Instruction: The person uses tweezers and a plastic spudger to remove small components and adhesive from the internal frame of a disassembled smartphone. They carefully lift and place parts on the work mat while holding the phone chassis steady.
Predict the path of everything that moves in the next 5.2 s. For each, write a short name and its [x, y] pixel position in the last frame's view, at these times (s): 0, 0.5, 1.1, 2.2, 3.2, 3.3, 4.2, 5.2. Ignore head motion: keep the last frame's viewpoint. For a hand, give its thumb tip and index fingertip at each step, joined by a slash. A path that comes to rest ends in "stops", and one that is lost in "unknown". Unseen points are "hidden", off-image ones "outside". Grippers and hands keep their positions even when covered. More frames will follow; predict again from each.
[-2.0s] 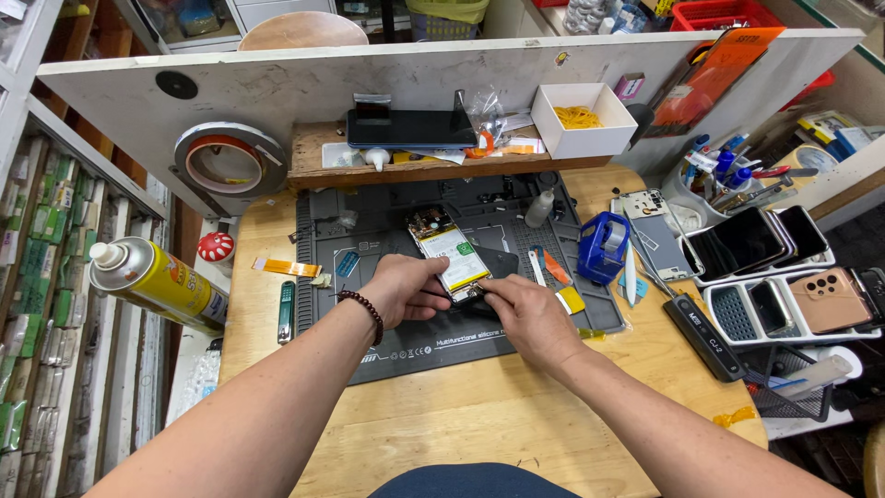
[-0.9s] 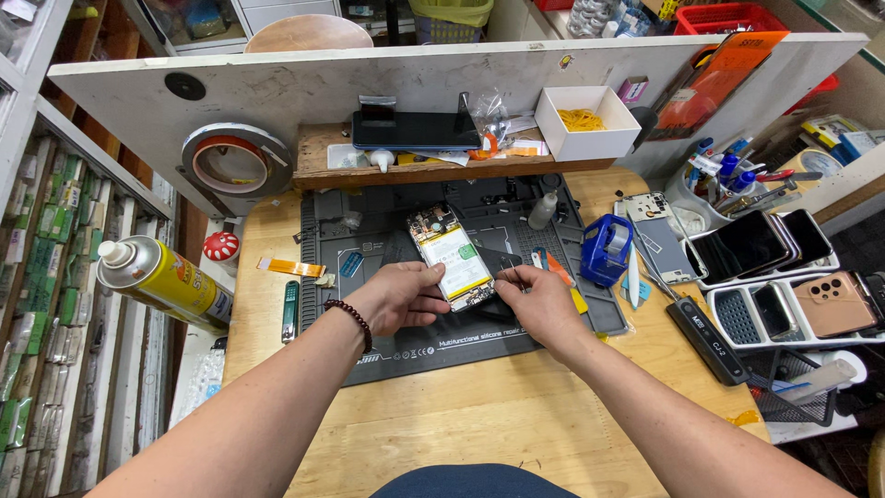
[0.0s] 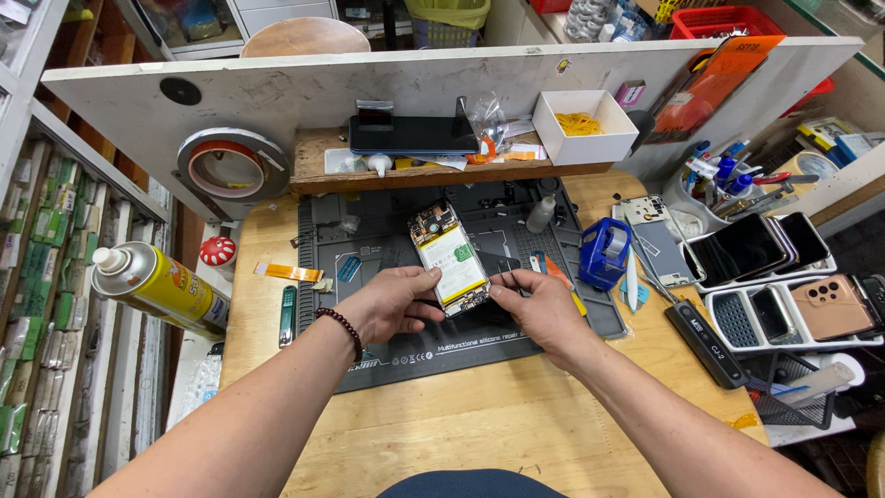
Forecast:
disassembled smartphone with exposed battery: [448, 259] [456, 249] [458, 253] [454, 260] [418, 268] [417, 269] [417, 268] [409, 272]
black curved tweezers: [512, 275] [519, 262] [525, 266] [519, 280] [461, 273] [460, 271] [458, 277] [448, 281]
left hand: [438, 271]/[443, 282] [444, 262]/[449, 274] [450, 267]/[454, 278] [447, 273]/[450, 284] [414, 277]/[415, 286] [412, 277]/[414, 286] stops
right hand: [490, 289]/[485, 287] [499, 278]/[494, 280] [504, 286]/[500, 281] [499, 294]/[493, 289] [458, 278]/[453, 284] [457, 277]/[451, 282] [457, 274]/[454, 278] [430, 291]/[437, 288]

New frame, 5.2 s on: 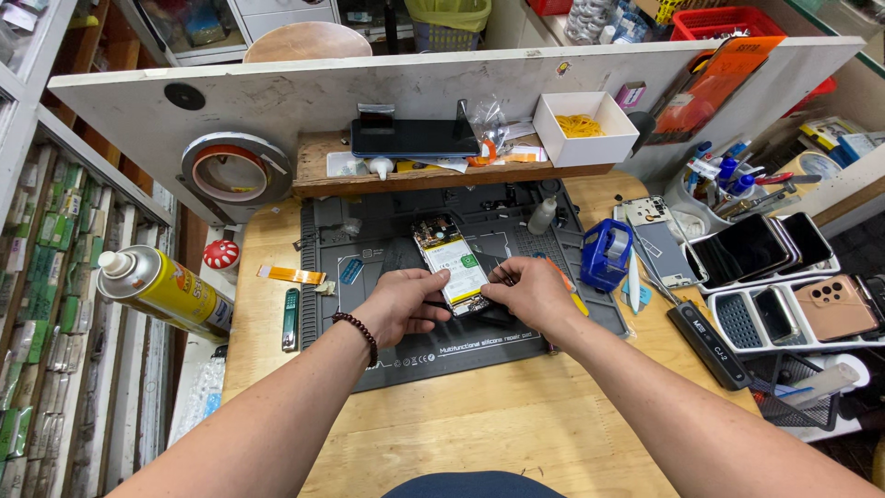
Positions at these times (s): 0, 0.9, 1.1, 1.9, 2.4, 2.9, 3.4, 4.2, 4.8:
disassembled smartphone with exposed battery: [451, 264] [456, 262] [459, 260] [447, 268] [449, 269] [484, 252] stops
black curved tweezers: [509, 275] [494, 307] [496, 309] [481, 308] [487, 302] [519, 299] [526, 296] [575, 270] [579, 246]
left hand: [446, 274]/[448, 286] [447, 272]/[448, 285] [447, 272]/[450, 285] [441, 276]/[442, 287] [444, 276]/[445, 288] [494, 297]/[437, 274] [511, 313]/[460, 280] [508, 319]/[460, 283] [509, 321]/[461, 283]
right hand: [484, 292]/[492, 287] [495, 318]/[496, 299] [498, 322]/[498, 304] [487, 316]/[484, 300] [496, 304]/[489, 295] [527, 306]/[513, 304] [533, 303]/[518, 300] [571, 241]/[555, 235] [577, 209]/[558, 202]

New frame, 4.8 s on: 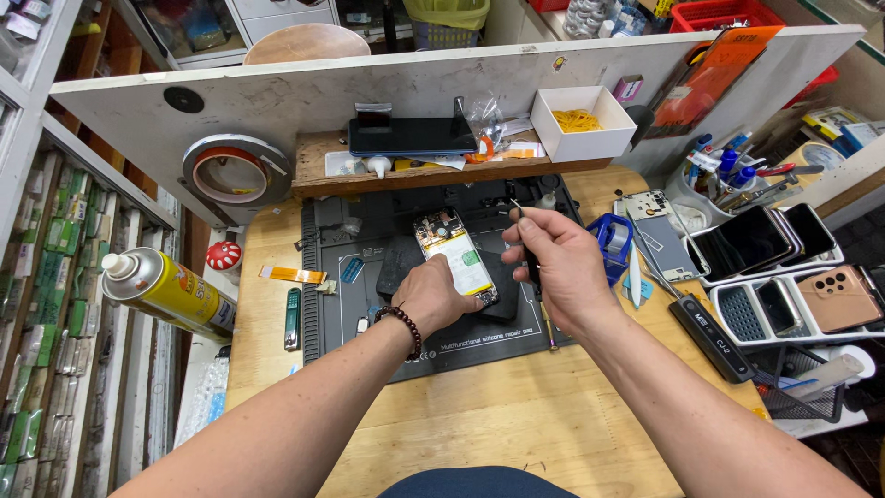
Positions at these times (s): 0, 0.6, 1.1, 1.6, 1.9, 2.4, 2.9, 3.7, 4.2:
disassembled smartphone with exposed battery: [455, 259] [458, 254] [397, 286] stops
black curved tweezers: [528, 250] [533, 206] [532, 295] [564, 238] [503, 177] [554, 150] [609, 101] [584, 132] [587, 136]
thin black adhesive strip: hidden hidden hidden hidden hidden [476, 156] [489, 137] [495, 156] [499, 159]
left hand: [482, 310]/[444, 282] [481, 314]/[445, 282] [425, 197]/[445, 198] [405, 174]/[435, 185] [442, 214]/[461, 238] [437, 175]/[457, 191] [435, 171]/[466, 186] [469, 152]/[479, 173] [478, 161]/[483, 178]
right hand: [524, 223]/[512, 217] [524, 172]/[510, 164] [521, 271]/[498, 262] [523, 240]/[519, 247] [472, 146]/[461, 171] [514, 121]/[507, 120] [565, 78]/[563, 79] [536, 117]/[528, 113] [538, 124]/[532, 116]

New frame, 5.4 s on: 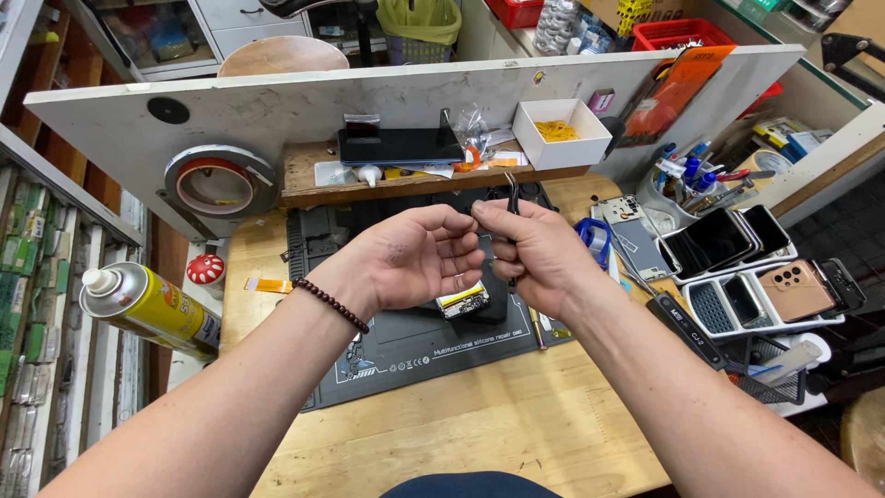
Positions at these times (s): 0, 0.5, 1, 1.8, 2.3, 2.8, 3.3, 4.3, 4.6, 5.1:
black curved tweezers: [513, 219] [539, 199] [549, 196] [560, 191] [556, 193] [549, 201] [531, 212] [497, 240] [504, 239] [521, 275]
thin black adhesive strip: [474, 219] [486, 203] [493, 207] [500, 199] [493, 204] [486, 209] [479, 215] hidden hidden hidden
left hand: [465, 219]/[464, 230] [459, 206]/[473, 219] [460, 217]/[478, 227] [477, 226]/[483, 235] [478, 230]/[488, 236] [480, 233]/[490, 240] [465, 215]/[470, 214] [453, 188]/[451, 196] [425, 177]/[421, 185] [398, 289]/[395, 296]
right hand: [484, 205]/[487, 211] [516, 181]/[515, 189] [526, 177]/[527, 183] [538, 170]/[534, 179] [534, 177]/[526, 181] [527, 190]/[517, 192] [502, 211]/[497, 212] [462, 246]/[459, 250] [475, 241]/[469, 244] [500, 283]/[497, 281]

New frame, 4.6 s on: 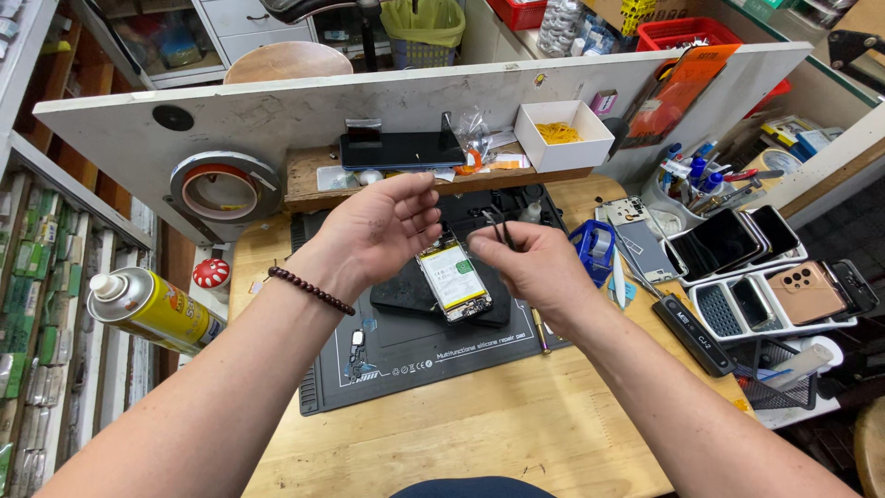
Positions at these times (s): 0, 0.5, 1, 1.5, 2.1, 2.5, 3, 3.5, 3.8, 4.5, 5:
disassembled smartphone with exposed battery: [451, 275] [451, 275] [450, 268] [442, 269] [453, 257] [471, 273] [480, 274] [473, 274] [470, 275] stops
black curved tweezers: [507, 241] [526, 278] [474, 259] [474, 264] [508, 272] [534, 241] [536, 231] [531, 231] [529, 232] [530, 236] [526, 239]
left hand: [425, 178]/[421, 186] [400, 293]/[397, 301] [350, 296]/[348, 297] [350, 304]/[340, 309] [444, 246]/[447, 242] [468, 259]/[476, 250] [473, 258]/[485, 249] [462, 253]/[476, 250] [460, 254]/[474, 252] [454, 245]/[472, 256] [453, 247]/[470, 255]
right hand: [477, 243]/[471, 247] [505, 286]/[501, 284] [453, 286]/[478, 259] [454, 291]/[463, 258] [478, 277]/[482, 276] [511, 240]/[504, 245] [511, 235]/[515, 243] [506, 233]/[511, 244] [503, 236]/[508, 246] [512, 236]/[518, 253] [506, 243]/[501, 245]

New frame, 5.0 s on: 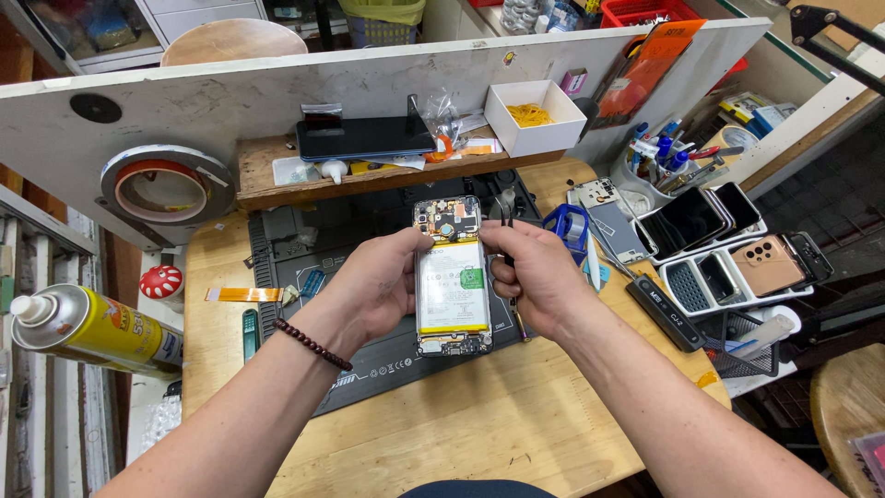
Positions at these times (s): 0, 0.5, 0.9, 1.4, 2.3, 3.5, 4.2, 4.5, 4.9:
disassembled smartphone with exposed battery: [451, 277] [449, 270] [433, 257] [427, 256] [429, 264] [414, 250] stops
black curved tweezers: [506, 225] [502, 232] [495, 265] [493, 288] [491, 288] [470, 295] [453, 300] [446, 304] hidden
left hand: [428, 238]/[447, 245] [422, 233]/[438, 240] [404, 225]/[421, 229] [397, 225]/[414, 230] [401, 237]/[415, 241] [394, 234]/[399, 230] stops
right hand: [486, 230]/[480, 233] [482, 238]/[476, 241] [475, 265]/[467, 270] [472, 302]/[470, 300] [466, 296]/[467, 303] [467, 307]/[462, 279] [458, 315]/[449, 285] [465, 313]/[454, 297] [469, 309]/[459, 300]

